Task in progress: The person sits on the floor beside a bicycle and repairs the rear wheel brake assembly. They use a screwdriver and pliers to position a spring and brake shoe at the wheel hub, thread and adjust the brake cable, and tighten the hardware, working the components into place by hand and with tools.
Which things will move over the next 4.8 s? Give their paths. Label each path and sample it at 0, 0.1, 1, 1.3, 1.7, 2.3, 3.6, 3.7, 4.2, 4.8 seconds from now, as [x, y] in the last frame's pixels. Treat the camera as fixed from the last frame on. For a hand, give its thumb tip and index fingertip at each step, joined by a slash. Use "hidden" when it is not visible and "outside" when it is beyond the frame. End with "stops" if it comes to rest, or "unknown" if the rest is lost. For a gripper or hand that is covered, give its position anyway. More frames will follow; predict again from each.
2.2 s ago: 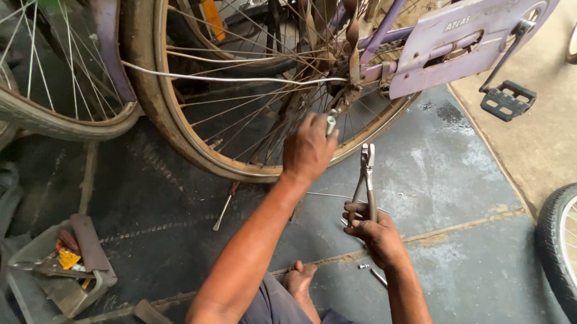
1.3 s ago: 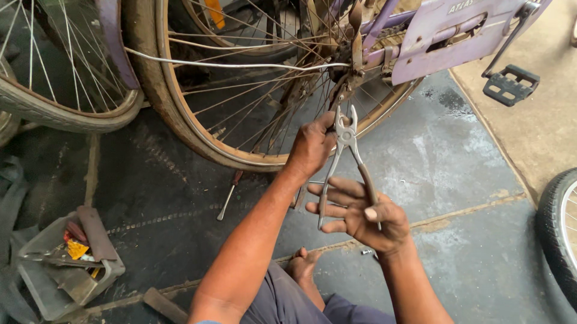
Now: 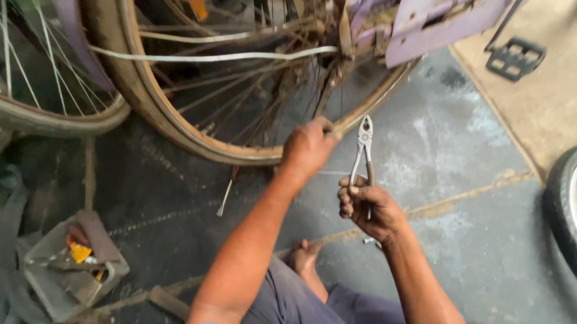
metal pliers: [363, 155] [370, 170] [399, 185] [402, 185] [395, 158] [376, 105] [377, 98] [376, 99] [371, 104] [356, 101]
silver coil spring: hidden hidden hidden [361, 118] [299, 94] [328, 82] [333, 75] [331, 76] [336, 77] [315, 82]
left hand: [342, 138]/[332, 131] [330, 137]/[323, 130] [338, 141]/[336, 138] [349, 121]/[348, 118] [313, 94]/[310, 84] [336, 91]/[338, 63] [334, 84]/[344, 62] [334, 84]/[347, 61] [335, 90]/[346, 67] [324, 93]/[329, 73]
right hand: [357, 190]/[346, 185] [360, 196]/[352, 194] [387, 190]/[381, 198] [389, 191]/[382, 198] [383, 187]/[383, 177] [377, 147]/[385, 117] [381, 142]/[387, 111] [380, 143]/[385, 113] [365, 148]/[376, 115] [371, 145]/[372, 116]

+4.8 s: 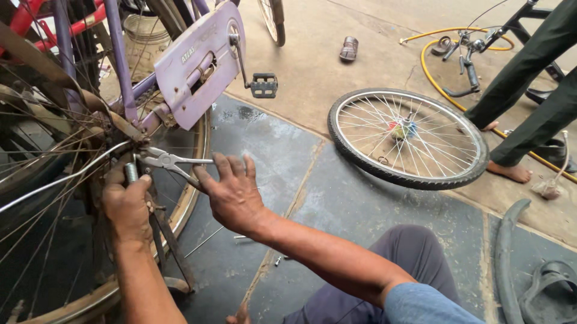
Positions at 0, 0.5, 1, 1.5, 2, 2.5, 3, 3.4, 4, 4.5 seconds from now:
metal pliers: [180, 166] [169, 181] [186, 173] [169, 174] [181, 172] [177, 167] [177, 171] [174, 169] [181, 170] [171, 168]
silver coil spring: [132, 173] [145, 163] stops
left hand: [147, 177]/[140, 159] [152, 171]/[146, 148] [154, 169]/[150, 145] [154, 169]/[151, 146] [153, 169]/[151, 147] [153, 171]/[148, 147] stops
right hand: [218, 189]/[202, 169] [201, 208]/[194, 182] [230, 195]/[211, 167] [207, 190]/[201, 181] [222, 191]/[211, 168] [218, 183]/[214, 171] [223, 188]/[210, 165] [213, 186]/[209, 168] [220, 189]/[212, 168] [204, 186]/[207, 177]

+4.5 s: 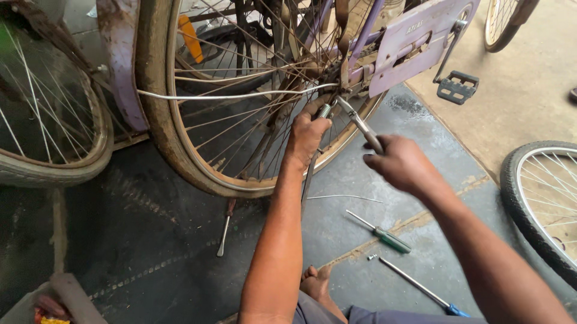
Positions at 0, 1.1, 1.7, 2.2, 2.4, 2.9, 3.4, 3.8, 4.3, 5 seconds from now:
metal pliers: [362, 126] [386, 235] stops
silver coil spring: [324, 112] [322, 114] [324, 114] [334, 125] [333, 124] [331, 123] [333, 116] [333, 116] [324, 119] [325, 118]
rusty bicycle kickstand: [309, 171] [309, 171] [309, 171] [294, 185] [295, 184] [307, 180] [307, 179] [306, 176] [251, 170] [248, 174]
left hand: [327, 120]/[331, 99] [326, 120]/[330, 102] [327, 120]/[330, 102] [332, 131]/[325, 120] [336, 131]/[325, 111] [315, 141]/[315, 140] [313, 145]/[311, 138] [317, 169]/[303, 157] [290, 151]/[270, 140] [289, 147]/[273, 136]
right hand: [362, 156]/[365, 150] [351, 97]/[346, 96] [346, 101]/[345, 101] [338, 124]/[331, 124] [343, 115]/[332, 112] [334, 114]/[326, 120] [326, 122]/[327, 125] [324, 123]/[325, 125] [319, 116]/[318, 125] [324, 115]/[324, 124]

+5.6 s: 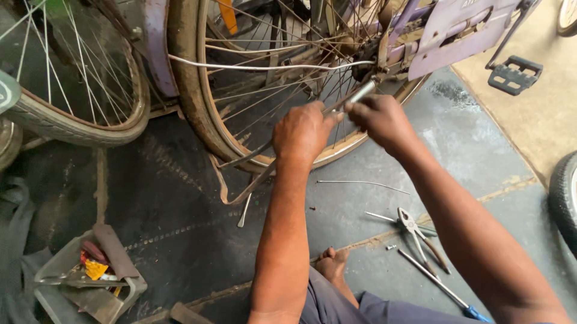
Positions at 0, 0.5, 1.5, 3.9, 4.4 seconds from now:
silver coil spring: [360, 94] [356, 97] [348, 105] hidden hidden
left hand: [342, 115]/[321, 116] [318, 148]/[303, 111] [233, 145]/[212, 124] unknown
right hand: [349, 101]/[354, 105] [373, 106]/[360, 98] [356, 106]/[354, 99] unknown

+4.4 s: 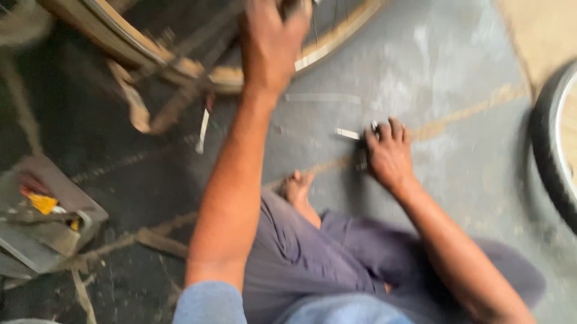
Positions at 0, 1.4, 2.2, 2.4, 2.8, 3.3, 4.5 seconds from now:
rusty bicycle kickstand: hidden [220, 34] [201, 41] [191, 36] [107, 75] stops
thin bent wire spoke: [325, 97] [358, 101] [424, 17] [415, 19] [284, 3] outside [265, 17]
green-handled screwdriver: [361, 137] [345, 155] stops
right hand: [371, 150]/[370, 138] [369, 108]/[360, 94] [330, 17]/[334, 15] [326, 11]/[334, 11] [309, 11]/[319, 22] [281, 35]/[294, 34] [258, 60]/[256, 63]

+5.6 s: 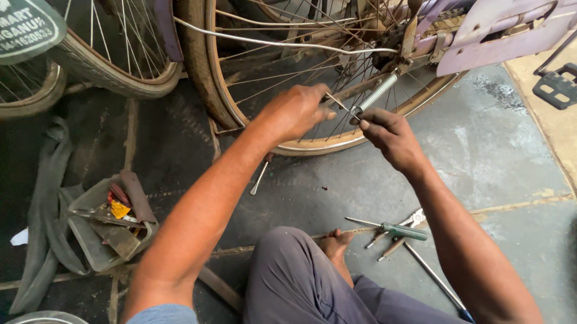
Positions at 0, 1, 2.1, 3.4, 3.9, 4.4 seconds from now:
silver coil spring: [378, 93] [373, 91] [366, 96] [365, 93] [367, 87] [368, 81]
left hand: [333, 115]/[321, 100] [333, 86]/[320, 95] [326, 89]/[315, 100] [360, 109]/[343, 98] unknown
right hand: [362, 126]/[356, 126] [347, 120]/[343, 118] [331, 131]/[333, 133] [336, 137]/[331, 133] unknown

